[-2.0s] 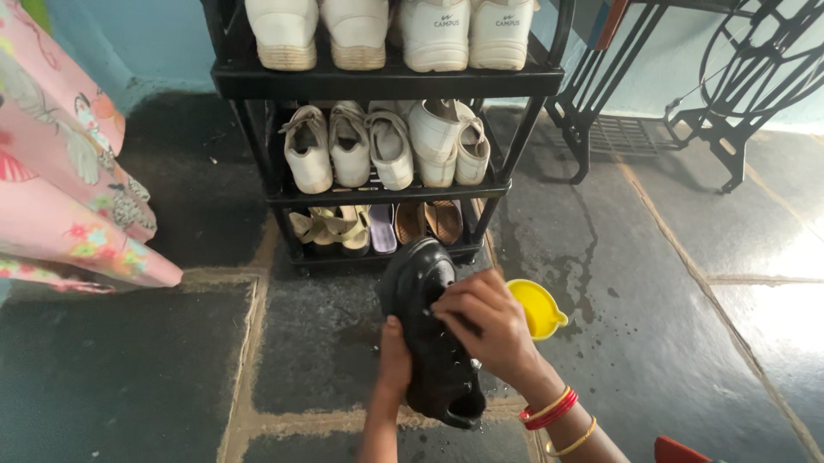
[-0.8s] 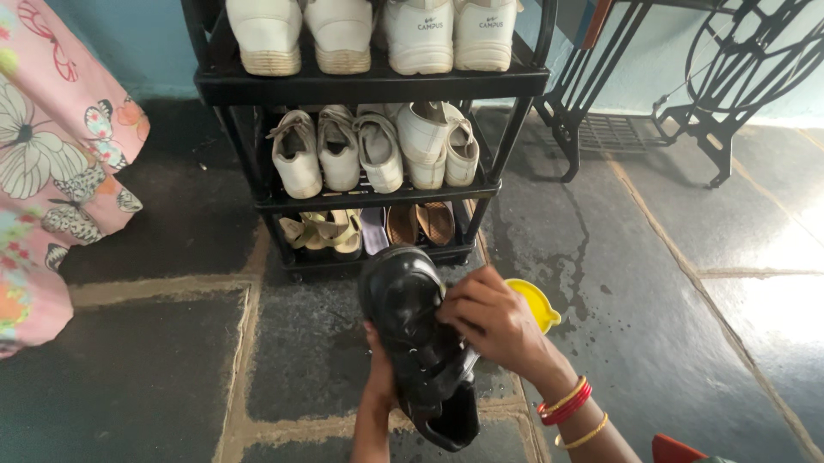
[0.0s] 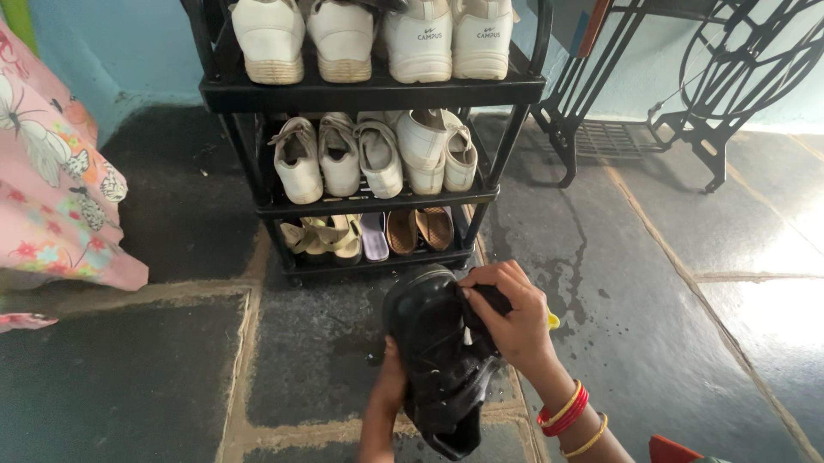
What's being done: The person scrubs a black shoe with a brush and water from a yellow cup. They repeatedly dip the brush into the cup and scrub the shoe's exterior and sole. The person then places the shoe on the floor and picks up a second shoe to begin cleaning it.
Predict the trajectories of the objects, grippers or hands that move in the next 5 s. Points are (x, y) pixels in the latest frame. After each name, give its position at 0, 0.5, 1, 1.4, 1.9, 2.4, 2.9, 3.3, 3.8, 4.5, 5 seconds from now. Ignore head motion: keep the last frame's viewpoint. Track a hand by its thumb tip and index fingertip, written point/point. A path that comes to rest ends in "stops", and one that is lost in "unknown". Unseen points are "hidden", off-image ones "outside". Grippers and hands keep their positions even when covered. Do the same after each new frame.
black strap shoe: (438, 360) (431, 354) (393, 344) (388, 321) (380, 320) (373, 335) (373, 327) (321, 309) (355, 303) (383, 305) (392, 320)
dark scrubbing cloth: (487, 309) (476, 306) (459, 340) (469, 322) (481, 314) (455, 317) (418, 301) (400, 351) (449, 310) (457, 323) (457, 307)
left hand: (383, 332)/(427, 327) (373, 336)/(416, 320) (336, 336)/(398, 303) (328, 328)/(378, 298) (318, 334)/(366, 301) (315, 360)/(351, 326) (352, 344)/(362, 322) (279, 321)/(297, 310) (316, 320)/(320, 299) (361, 310)/(311, 285) (343, 312)/(339, 290)
right hand: (467, 294)/(469, 282) (459, 296)/(460, 287) (438, 334)/(435, 324) (448, 315)/(447, 307) (467, 289)/(463, 285) (464, 312)/(450, 302) (420, 320)/(406, 296) (404, 369)/(382, 335) (427, 307)/(430, 290) (438, 312)/(447, 303) (445, 314)/(442, 280)

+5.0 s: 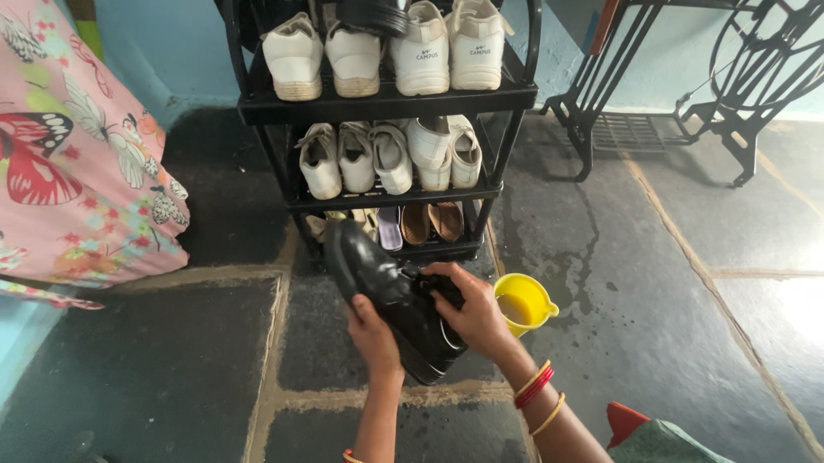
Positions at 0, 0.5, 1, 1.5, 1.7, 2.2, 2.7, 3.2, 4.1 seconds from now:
black strap shoe: (393, 301) (351, 296) (355, 315) (394, 315) (387, 317) (381, 315) (380, 312) (387, 310) (370, 316)
dark scrubbing cloth: (443, 291) (395, 325) (426, 320) (441, 302) (427, 321) (436, 334) (440, 328) (435, 327) (440, 317)
left hand: (351, 292)/(350, 274) (297, 325)/(341, 290) (341, 304)/(367, 279) (335, 287)/(373, 265) (338, 286)/(375, 271) (338, 286)/(335, 269) (344, 287)/(322, 276) (349, 286)/(327, 277) (307, 314)/(308, 332)
right hand: (433, 296)/(431, 267) (379, 363)/(366, 339) (416, 307)/(410, 302) (421, 293)/(428, 283) (406, 319)/(408, 303) (417, 332)/(410, 322) (426, 333)/(422, 321) (423, 325)/(419, 316) (418, 305)/(418, 295)

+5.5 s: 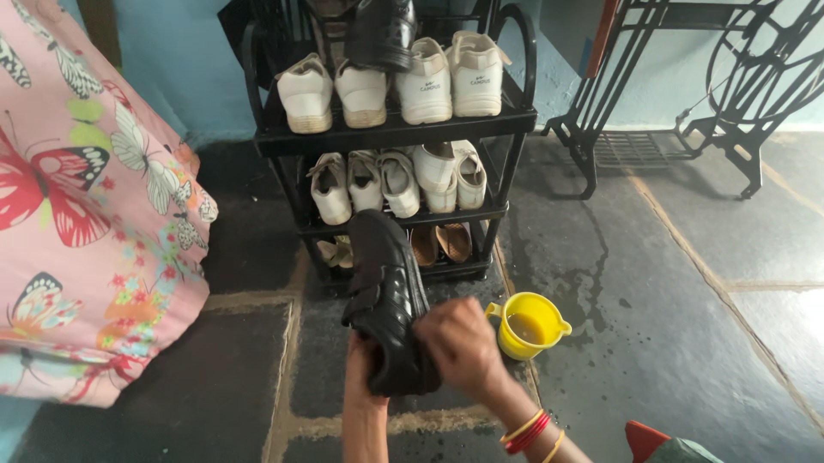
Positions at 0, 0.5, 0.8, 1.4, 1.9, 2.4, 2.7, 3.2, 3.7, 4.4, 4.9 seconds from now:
black strap shoe: (388, 302) (354, 311) (375, 312) (412, 299) (384, 310) (383, 305) (356, 312) (400, 294) (406, 328) (395, 336) (421, 342)
dark scrubbing cloth: (431, 346) (410, 353) (425, 342) (435, 284) (402, 305) (396, 320) (392, 356) (443, 324) (460, 319) (417, 328) (450, 295)
left hand: (380, 334)/(374, 306) (337, 322)/(349, 302) (356, 322)/(367, 309) (392, 333)/(389, 303) (365, 330)/(371, 311) (373, 334)/(373, 315) (344, 331)/(348, 313) (394, 332)/(361, 281) (341, 325)/(382, 297) (358, 349)/(395, 316) (385, 326)/(396, 313)
right hand: (424, 334)/(419, 323) (408, 361)/(405, 353) (413, 336)/(410, 327) (422, 280)/(425, 275) (396, 296)/(392, 286) (391, 330)/(380, 295) (384, 377)/(373, 343) (431, 336)/(443, 294) (444, 334)/(440, 310) (416, 350)/(410, 316) (459, 289)/(453, 268)

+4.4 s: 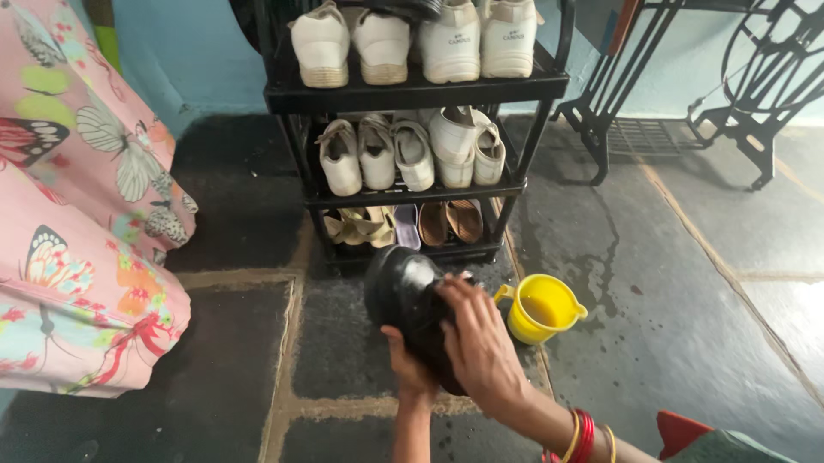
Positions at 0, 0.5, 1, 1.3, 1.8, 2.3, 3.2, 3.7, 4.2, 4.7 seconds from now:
black strap shoe: (418, 314) (445, 322) (484, 318) (456, 312) (479, 314) (423, 299) (413, 301) (436, 290) (367, 309) (403, 324)
dark scrubbing cloth: (453, 302) (485, 268) (502, 263) (483, 277) (498, 261) (423, 309) (478, 291) (436, 297) (428, 315) (467, 296)
left hand: (381, 326)/(418, 294) (408, 303)/(416, 291) (486, 341)/(463, 277) (476, 318)/(434, 268) (494, 341)/(452, 278) (377, 320)/(412, 296) (371, 316)/(398, 288) (413, 326)/(439, 294) (321, 347)/(359, 285) (359, 295)/(432, 260)
right hand: (452, 326)/(446, 288) (497, 262)/(489, 240) (519, 246)/(494, 250) (481, 288)/(477, 257) (504, 248)/(489, 240) (435, 345)/(409, 300) (498, 292)/(509, 268) (439, 342)/(408, 296) (432, 358)/(418, 331) (458, 313)/(455, 276)

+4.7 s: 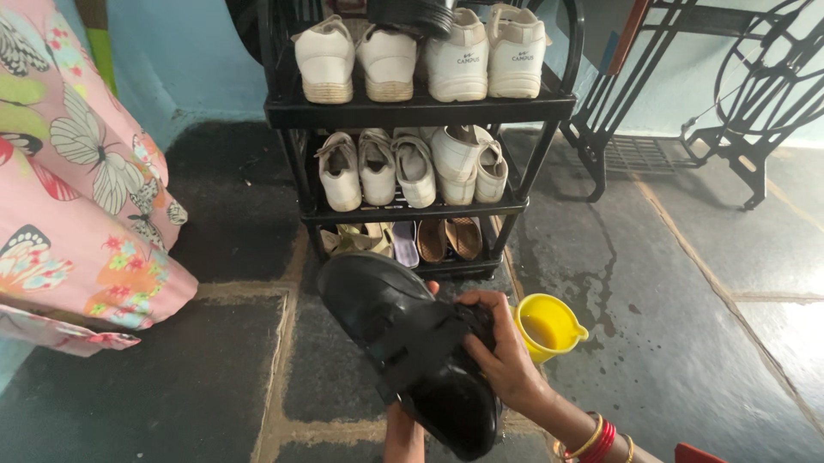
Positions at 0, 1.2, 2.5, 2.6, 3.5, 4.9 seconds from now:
black strap shoe: (412, 350) (411, 339) (431, 344) (427, 349) (434, 342) (440, 356)
dark scrubbing cloth: (479, 323) (497, 313) (490, 337) (489, 350) (490, 337) (517, 287)
left hand: (367, 319)/(442, 283) (410, 354)/(367, 322) (370, 343)/(418, 319) (364, 337)/(414, 311) (369, 335)/(410, 306) (370, 332)/(435, 297)
right hand: (469, 340)/(467, 301) (492, 327)/(480, 303) (478, 347)/(484, 332) (472, 359)/(482, 345) (477, 341)/(475, 327) (512, 285)/(520, 264)

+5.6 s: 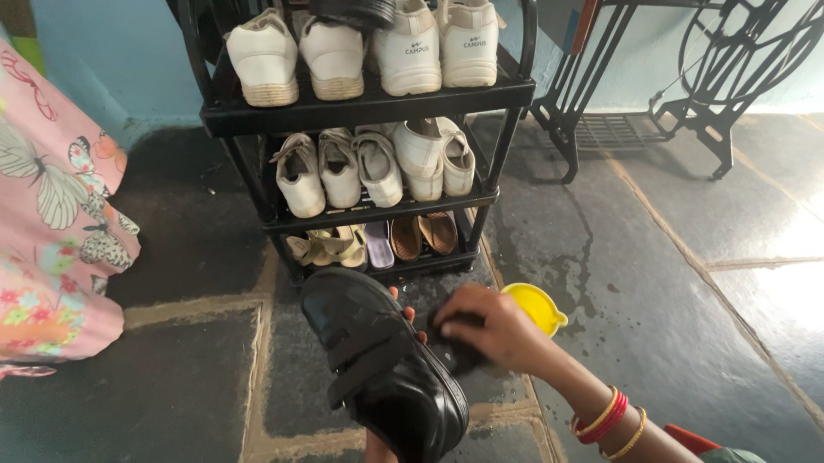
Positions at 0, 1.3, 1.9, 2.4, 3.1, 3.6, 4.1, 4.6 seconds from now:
black strap shoe: (384, 363) (449, 346) (446, 346) (417, 352) (369, 341) (369, 340) (371, 314) (453, 336)
dark scrubbing cloth: (458, 340) (476, 281) (455, 280) (495, 268) (429, 335) (441, 317) (409, 337) (478, 284)
left hand: (341, 329)/(403, 289) (411, 330)/(426, 323) (404, 343)/(415, 315) (347, 337)/(380, 304) (308, 370)/(344, 323) (313, 364)/(350, 327) (332, 342)/(351, 314) (432, 347)/(423, 287)
right hand: (447, 331)/(441, 317) (470, 274)/(463, 259) (460, 289)/(447, 274) (499, 253)/(491, 240) (428, 321)/(411, 305) (438, 326)/(447, 290) (417, 376)/(387, 344) (495, 281)/(481, 260)

